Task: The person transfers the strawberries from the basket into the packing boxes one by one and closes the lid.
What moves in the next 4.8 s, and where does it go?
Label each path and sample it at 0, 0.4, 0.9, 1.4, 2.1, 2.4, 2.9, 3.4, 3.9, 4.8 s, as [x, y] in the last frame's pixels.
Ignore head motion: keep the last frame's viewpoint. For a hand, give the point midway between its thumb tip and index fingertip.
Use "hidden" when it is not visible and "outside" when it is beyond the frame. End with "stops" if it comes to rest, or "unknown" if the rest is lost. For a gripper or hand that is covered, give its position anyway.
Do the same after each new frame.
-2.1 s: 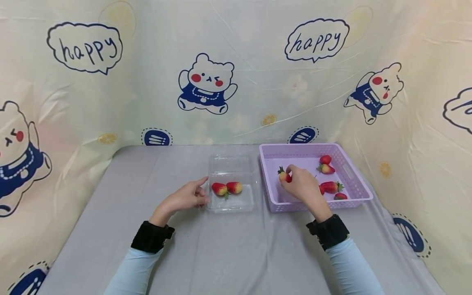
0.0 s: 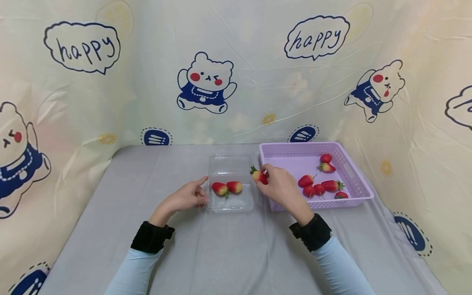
red and yellow strawberry with green leaves: [260, 176] [254, 178] [248, 181] [245, 182] [244, 181] [243, 182] [242, 185] [242, 185] [241, 185] [245, 187]
right hand: [251, 179] [247, 181] [241, 184] [239, 184] [238, 183] [238, 184] [238, 187] [238, 187] [237, 185] [270, 166]

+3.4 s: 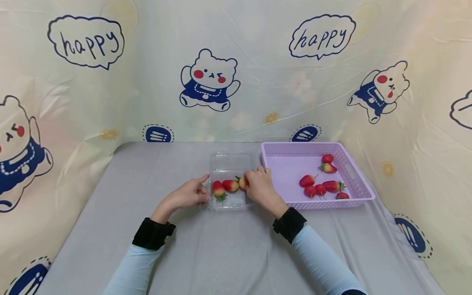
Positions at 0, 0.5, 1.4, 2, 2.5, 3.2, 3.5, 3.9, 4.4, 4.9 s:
long red strawberry: [307, 181] [307, 181] hidden hidden [303, 180] [302, 180] [300, 180] [299, 181] [298, 183] [296, 183]
right hand: [239, 185] [238, 183] [272, 166] [292, 175] [295, 181] [294, 183] stops

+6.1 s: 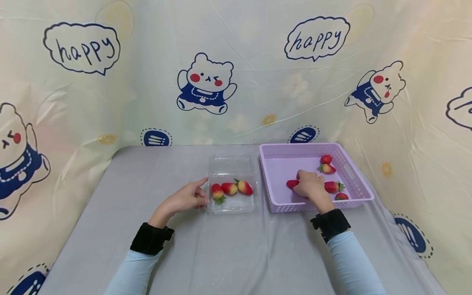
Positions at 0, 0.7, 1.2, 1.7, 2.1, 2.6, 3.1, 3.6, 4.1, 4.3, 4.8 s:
long red strawberry: [293, 184] [291, 179] [290, 178] [287, 174] [284, 174] [280, 173] [274, 174] [267, 175] [259, 176] [255, 177] [248, 183]
right hand: [289, 186] [286, 181] [284, 180] [282, 177] [279, 176] [276, 175] [269, 176] [261, 177] [253, 178] [250, 180] [243, 184]

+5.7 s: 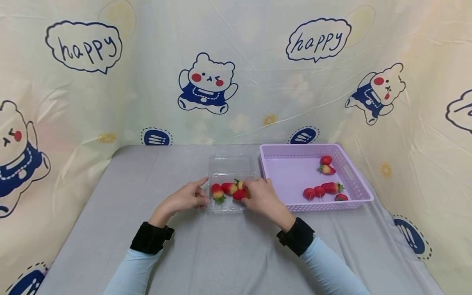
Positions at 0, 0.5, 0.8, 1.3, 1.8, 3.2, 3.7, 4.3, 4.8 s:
right hand: [236, 196] [234, 198] [233, 198] [233, 198] [233, 198] [234, 198] [234, 193] [237, 185] [246, 181]

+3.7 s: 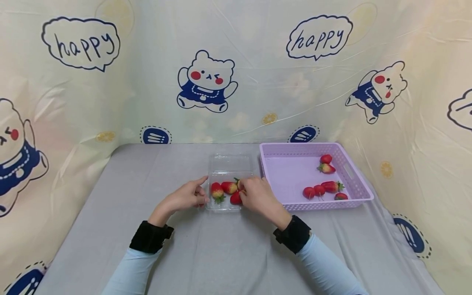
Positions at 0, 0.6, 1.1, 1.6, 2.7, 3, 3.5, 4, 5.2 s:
right hand: [234, 192] [237, 184] [245, 180] [260, 177] [288, 177] [296, 177] [300, 182] [302, 188] [299, 194]

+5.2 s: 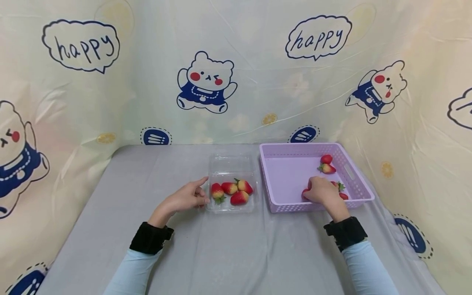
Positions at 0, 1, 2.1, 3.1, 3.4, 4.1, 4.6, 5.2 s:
round red strawberry: [305, 193] [303, 194] [299, 189] [292, 183] [289, 182] [280, 179] [274, 178] [265, 179]
right hand: [300, 195] [296, 196] [292, 190] [284, 184] [280, 182] [272, 181] [265, 179] [256, 181]

